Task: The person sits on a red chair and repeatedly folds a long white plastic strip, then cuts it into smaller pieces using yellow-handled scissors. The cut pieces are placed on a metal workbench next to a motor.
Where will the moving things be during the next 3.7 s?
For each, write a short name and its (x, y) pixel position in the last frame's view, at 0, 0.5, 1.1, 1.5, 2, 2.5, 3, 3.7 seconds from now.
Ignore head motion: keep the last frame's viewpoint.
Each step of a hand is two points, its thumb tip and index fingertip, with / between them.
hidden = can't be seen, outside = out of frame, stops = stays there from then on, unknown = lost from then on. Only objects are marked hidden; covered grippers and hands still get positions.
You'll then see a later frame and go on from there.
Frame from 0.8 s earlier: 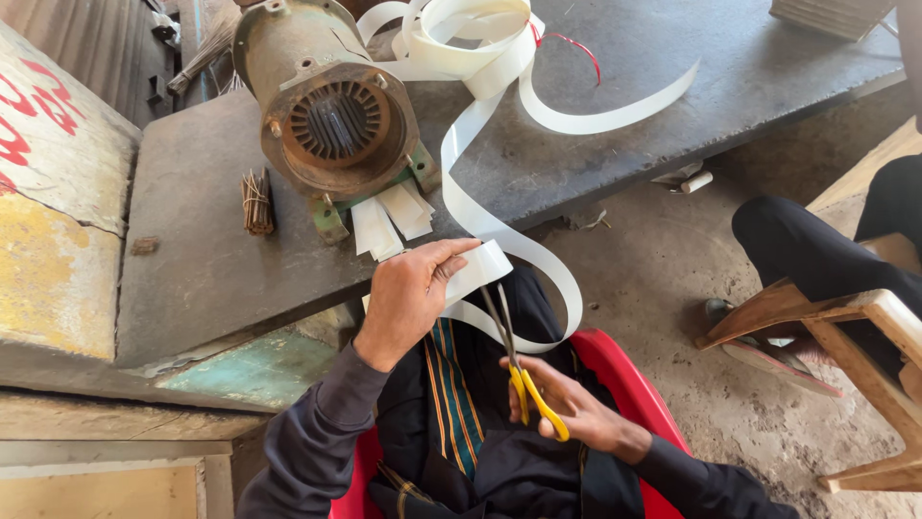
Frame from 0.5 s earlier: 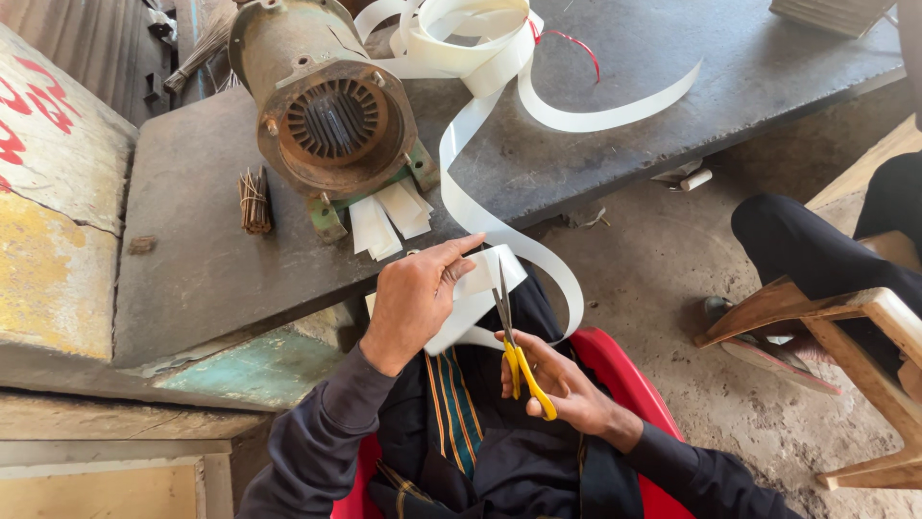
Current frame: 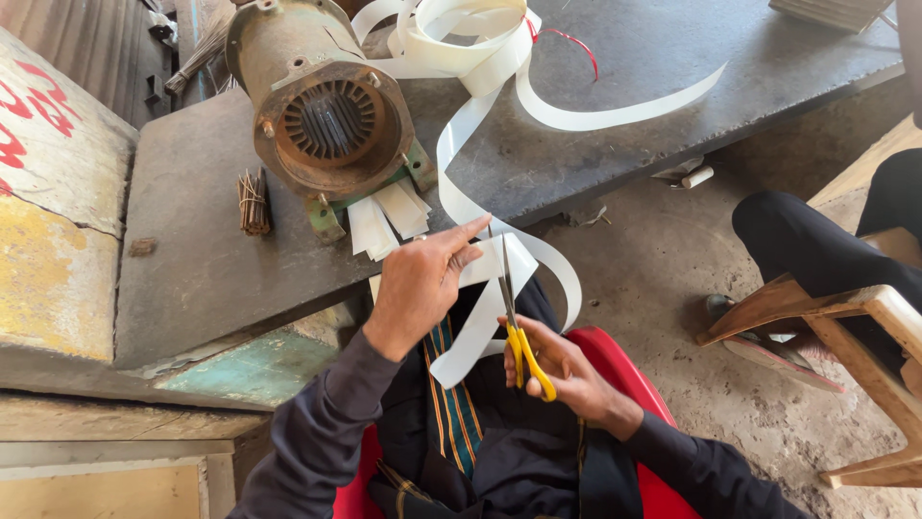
yellow-handled scissors: (514, 329) (498, 280) (503, 283) (502, 286) (502, 284) (502, 284) (507, 282) (544, 436)
long white plastic strip: (545, 254) (539, 256) (542, 259) (540, 258) (540, 256) (542, 258) (527, 245) (527, 245)
short white plastic pieces: (480, 262) (471, 217) (478, 221) (475, 224) (475, 225) (476, 229) (470, 249) (462, 333)
left hand: (479, 249)/(486, 215) (469, 206)/(475, 176) (477, 210)/(483, 174) (475, 211)/(480, 177) (476, 215)/(480, 172) (478, 220)/(480, 171) (473, 235)/(473, 183) (458, 318)/(456, 315)
right hand: (526, 389)/(501, 318) (509, 326)/(485, 273) (510, 331)/(492, 275) (507, 333)/(491, 276) (508, 333)/(492, 278) (507, 334)/(492, 279) (502, 327)/(498, 273) (578, 442)/(557, 438)

